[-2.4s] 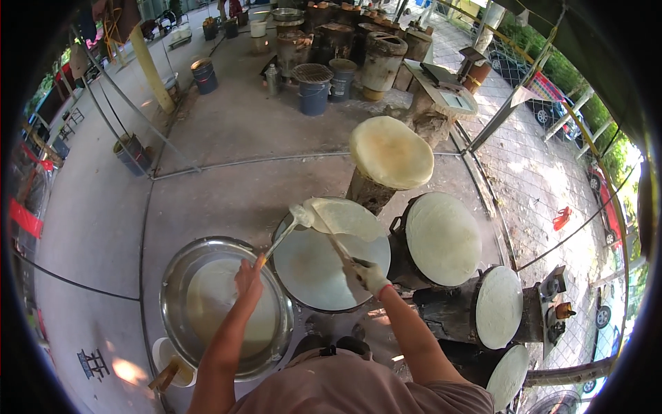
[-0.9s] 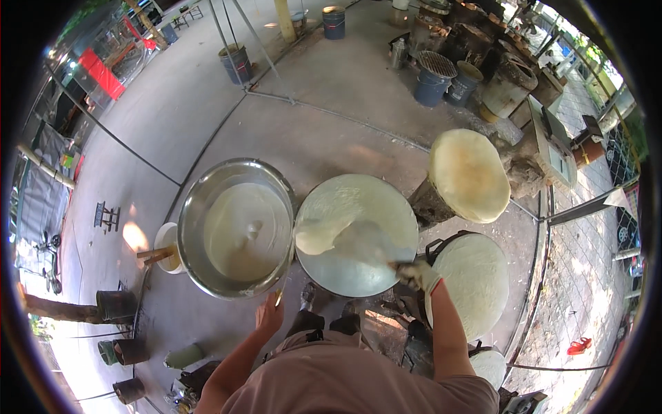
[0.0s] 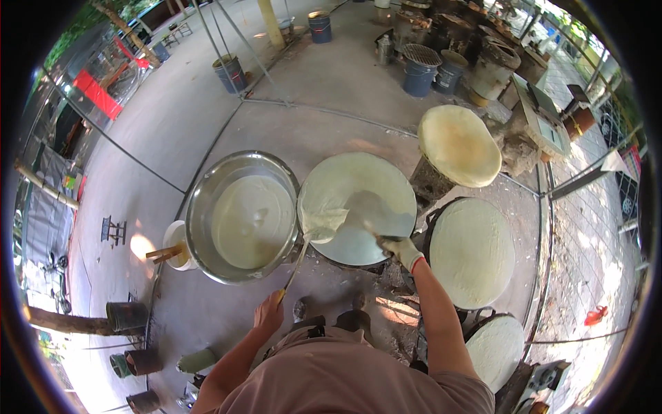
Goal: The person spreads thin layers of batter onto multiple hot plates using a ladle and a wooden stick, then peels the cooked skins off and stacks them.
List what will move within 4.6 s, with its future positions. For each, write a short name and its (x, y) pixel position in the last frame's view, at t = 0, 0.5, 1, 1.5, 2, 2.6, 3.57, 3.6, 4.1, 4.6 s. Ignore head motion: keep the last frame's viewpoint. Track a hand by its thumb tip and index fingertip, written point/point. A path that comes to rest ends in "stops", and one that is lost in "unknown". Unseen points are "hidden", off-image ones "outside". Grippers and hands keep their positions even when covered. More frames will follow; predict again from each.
long-handled metal ladle: (300, 259) (249, 241) (196, 270) (228, 280) (283, 287) (276, 271) (301, 276) (303, 276) (304, 267) (311, 244)
flat wooden spreading stick: (374, 236) (308, 262) (328, 274) (328, 281) (385, 258) (398, 239) (392, 235) (402, 232) (376, 249) (369, 285)
left hand: (281, 304)/(279, 293) (239, 290)/(241, 285) (201, 307)/(205, 301) (232, 319)/(236, 311) (280, 330)/(284, 321) (268, 312)/(274, 304) (292, 311)/(295, 306) (294, 312)/(297, 308) (305, 294)/(300, 301) (302, 278)/(300, 282)
right hand: (383, 244)/(384, 248) (309, 272)/(308, 268) (318, 275)/(320, 274) (332, 293)/(333, 291) (382, 279)/(384, 277) (393, 252)/(397, 244) (395, 244)/(397, 237) (400, 240)/(401, 234) (387, 259)/(384, 255) (367, 281)/(368, 274)

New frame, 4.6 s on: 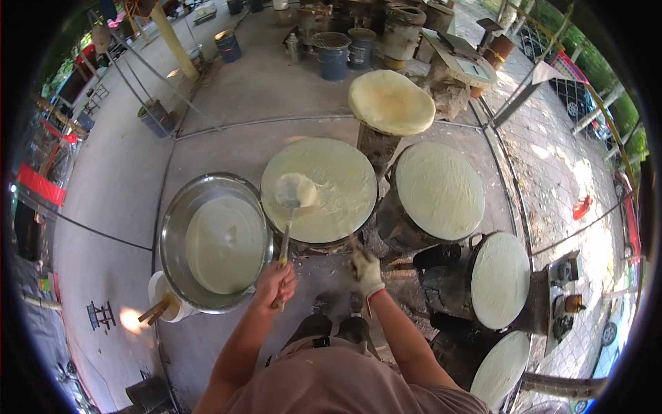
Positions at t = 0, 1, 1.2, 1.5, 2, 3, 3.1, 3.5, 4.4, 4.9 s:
long-handled metal ladle: (288, 230) (416, 386) outside outside outside outside outside outside outside outside
flat wooden spreading stick: (357, 254) outside outside outside outside outside outside hidden outside outside
left hand: (292, 265)/(292, 271) (386, 396)/(387, 394) outside outside outside outside outside outside outside outside
right hand: (353, 250)/(351, 244) outside outside outside outside outside outside unknown

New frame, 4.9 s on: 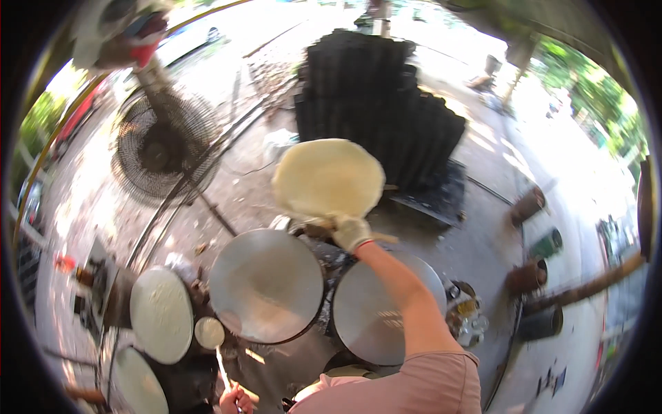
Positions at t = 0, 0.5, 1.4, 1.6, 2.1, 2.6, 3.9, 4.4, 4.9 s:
long-handled metal ladle: (221, 364) (199, 388) outside outside outside outside (181, 387) (188, 413) outside
flat wooden spreading stick: (336, 227) (174, 403) outside outside outside outside (205, 413) outside outside
dark wiping rag: hidden hidden (88, 308) (88, 308) (95, 309) (127, 357) (271, 230) (277, 339) (240, 374)
left hand: (235, 387)/(235, 397) (208, 412)/outside outside outside outside outside (186, 406)/(193, 404) outside outside
right hand: (331, 231)/(333, 227) (209, 405)/(196, 386) (144, 365)/(143, 364) (111, 330)/(112, 326) (97, 300)/(96, 292) (142, 353)/(141, 351) (273, 244)/(275, 230) (278, 344)/(279, 329) (252, 371)/(250, 357)

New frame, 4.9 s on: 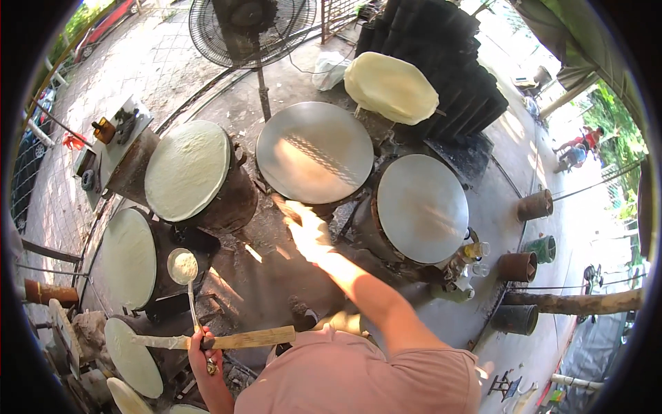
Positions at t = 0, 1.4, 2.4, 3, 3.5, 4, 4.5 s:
long-handled metal ladle: (192, 305) (305, 260) (238, 347) (261, 328) (215, 371) (190, 388) (190, 397)
flat wooden spreading stick: (217, 343) (317, 311) (261, 379) (275, 367) (246, 386) (217, 391) (214, 382)
dark wiping rag: (290, 208) (465, 231) (418, 259) (388, 314) (257, 312) (143, 189) hidden
left hand: (195, 329)/(204, 328) (300, 291)/(308, 291) (238, 369)/(246, 367) (256, 355)/(265, 353) (232, 381)/(237, 381) (203, 393)/(211, 393) (204, 401)/(206, 396)
right hand: (292, 220)/(295, 205) (451, 242)/(461, 231) (403, 268)/(411, 253) (386, 310)/(383, 301) (266, 295)/(261, 289) (153, 169)/(151, 174) (150, 339)/(157, 343)

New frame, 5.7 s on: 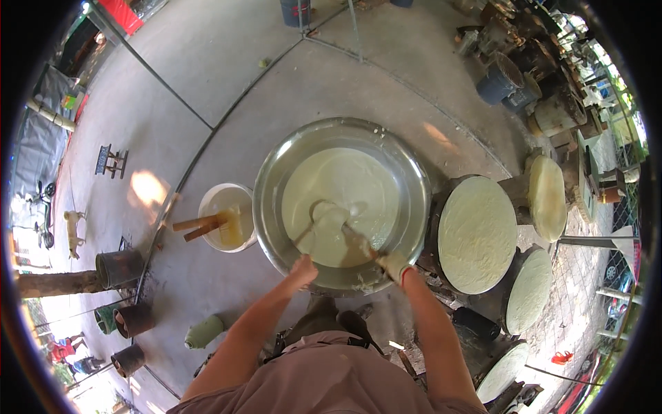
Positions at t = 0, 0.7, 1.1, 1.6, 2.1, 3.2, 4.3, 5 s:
long-handled metal ladle: (308, 232) (332, 199) (312, 219) (350, 195) (364, 225) outside outside outside
flat wooden spreading stick: (367, 249) (391, 246) (373, 245) (387, 248) (404, 262) outside outside outside
left hand: (312, 266)/(310, 265) (325, 240)/(319, 237) (305, 242)/(302, 239) (342, 242)/(336, 240) (348, 255)/(340, 254) outside outside outside
right hand: (371, 260)/(372, 263) (391, 253)/(388, 241) (381, 252)/(379, 252) (389, 249)/(385, 239) (406, 270)/(402, 259) outside outside outside

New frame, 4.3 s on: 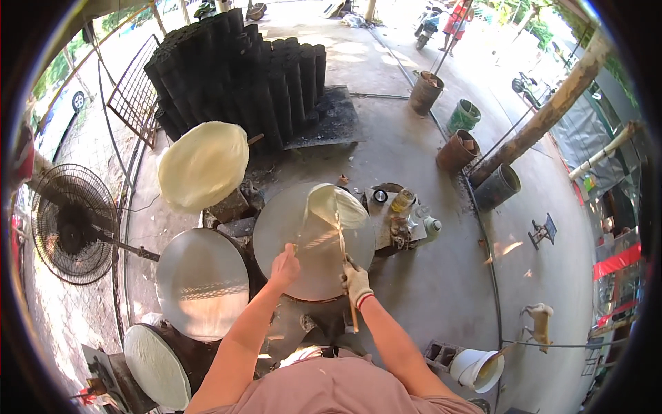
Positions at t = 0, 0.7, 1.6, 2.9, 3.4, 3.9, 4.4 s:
long-handled metal ladle: (302, 228) (274, 223) (249, 254) (251, 294) (297, 316) (304, 317) (271, 322)
flat wooden spreading stick: (345, 259) (350, 260) (322, 245) (323, 237) (329, 259) (355, 236) (313, 322)
left hand: (295, 260)/(293, 252) (257, 260)/(259, 242) (238, 301)/(236, 288) (283, 324)/(280, 323) (320, 357)/(312, 352) (326, 361)/(319, 353) (293, 367)/(285, 359)
right hand: (352, 269)/(353, 262) (345, 258)/(346, 253) (333, 254)/(332, 248) (334, 238)/(332, 241) (344, 253)/(340, 254) (359, 251)/(355, 250) (322, 327)/(316, 323)

